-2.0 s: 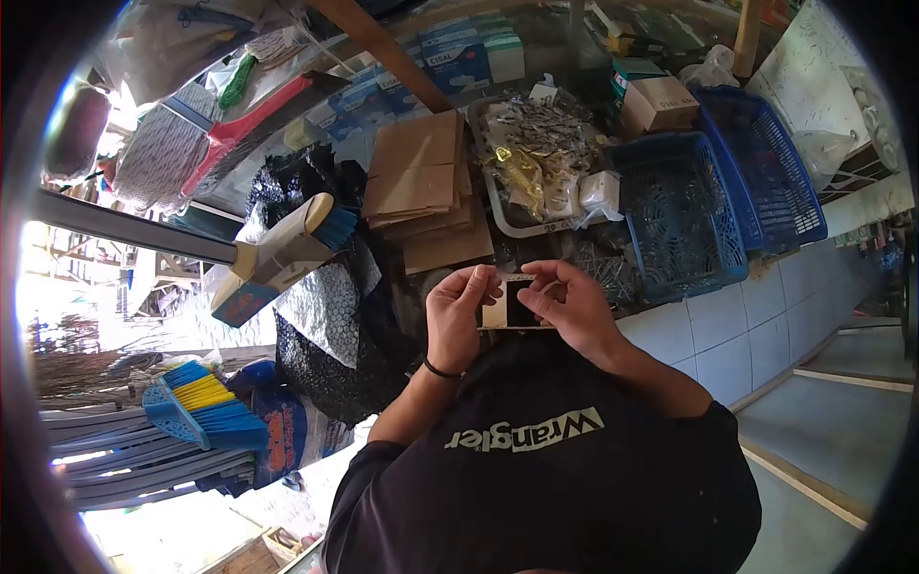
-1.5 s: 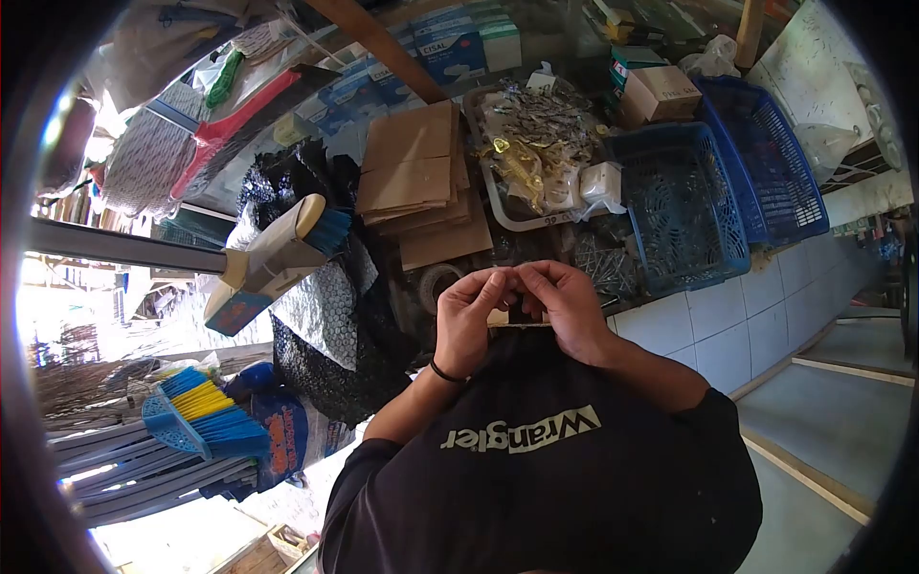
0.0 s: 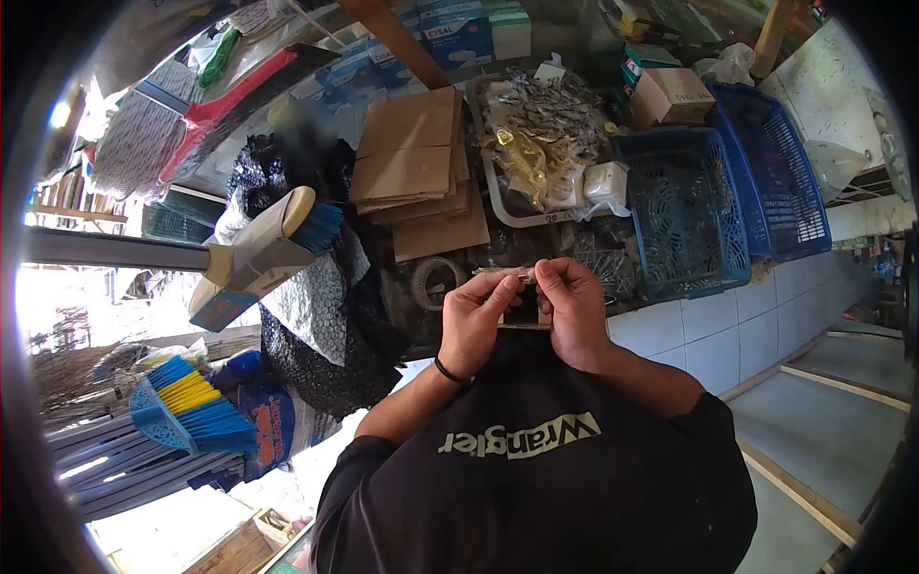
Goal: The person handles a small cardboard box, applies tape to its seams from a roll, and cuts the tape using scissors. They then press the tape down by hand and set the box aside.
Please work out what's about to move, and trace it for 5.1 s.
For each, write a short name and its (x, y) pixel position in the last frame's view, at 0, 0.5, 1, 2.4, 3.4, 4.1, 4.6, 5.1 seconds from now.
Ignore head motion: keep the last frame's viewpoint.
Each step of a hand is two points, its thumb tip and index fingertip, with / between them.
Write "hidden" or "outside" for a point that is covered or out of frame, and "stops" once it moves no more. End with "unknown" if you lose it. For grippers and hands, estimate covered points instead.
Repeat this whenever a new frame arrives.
small brown cardboard box: (520, 301) (524, 299) (519, 300) (555, 282) (563, 284) stops
left hand: (513, 279)/(523, 269) (511, 285)/(517, 271) (506, 326)/(505, 270) (544, 313)/(540, 267) (540, 313)/(550, 278) stops
right hand: (542, 264)/(533, 275) (563, 256)/(551, 261) (572, 261)/(560, 264) (608, 235)/(606, 235) (602, 235)/(603, 240) (620, 260)/(612, 259) (612, 274)/(611, 283) (604, 276)/(606, 285)

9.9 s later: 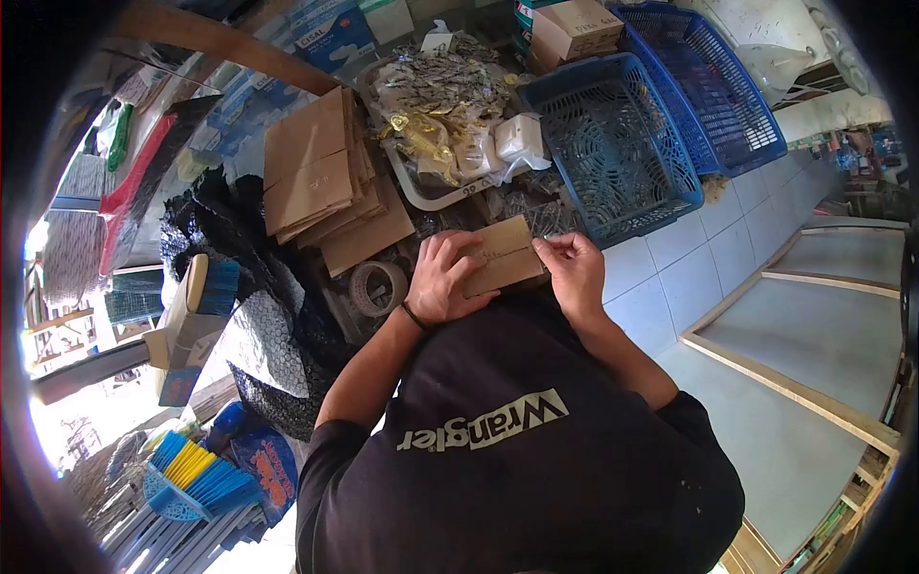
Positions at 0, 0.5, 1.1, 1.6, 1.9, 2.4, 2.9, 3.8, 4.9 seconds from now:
right hand: (537, 242)/(544, 245) (534, 243)/(544, 246) (531, 246)/(544, 248) (532, 249)/(546, 250) (529, 252)/(549, 250) (524, 254)/(553, 241) (527, 248)/(537, 256) (529, 238)/(531, 250) (513, 245)/(528, 233)

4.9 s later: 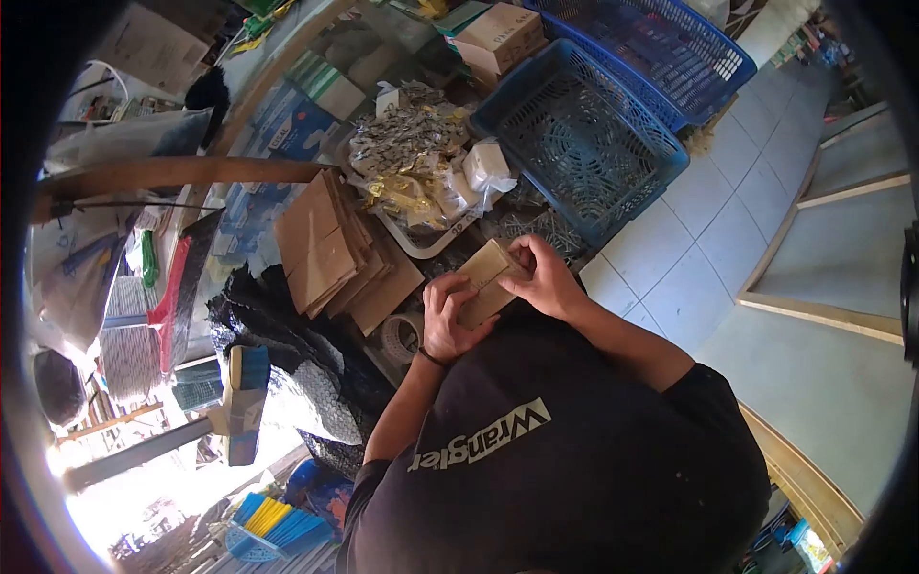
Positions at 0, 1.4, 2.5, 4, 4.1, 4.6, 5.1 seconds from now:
small brown cardboard box: (485, 280) (484, 278) (412, 355) (486, 280) (482, 280) (484, 277) (485, 271)
left hand: (492, 318)/(473, 291) (496, 310)/(456, 268) (456, 387)/(389, 350) (459, 301)/(449, 284) (458, 304)/(449, 287) (457, 305)/(449, 286) (456, 299)/(451, 278)
right hand: (503, 269)/(514, 254) (503, 282)/(518, 248) (443, 375)/(408, 319) (512, 244)/(504, 234) (511, 241)/(506, 238) (507, 239)/(511, 239) (510, 234)/(514, 230)

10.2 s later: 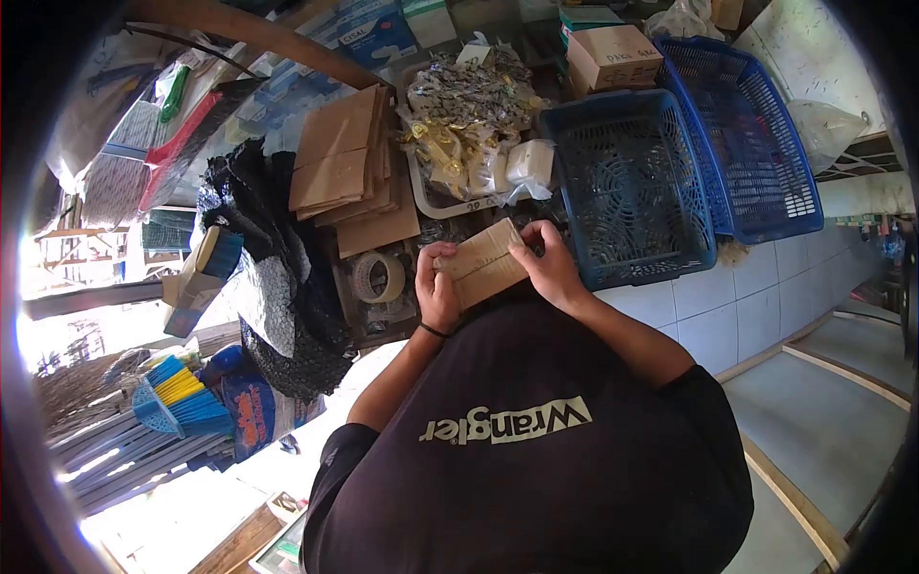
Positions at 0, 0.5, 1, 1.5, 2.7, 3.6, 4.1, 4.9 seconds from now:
right hand: (513, 246)/(526, 237) (510, 246)/(524, 235) (517, 253)/(524, 235) (515, 249)/(522, 235) (513, 256)/(523, 234) (511, 260)/(522, 238) (508, 255)/(521, 236) (501, 277)/(507, 237)

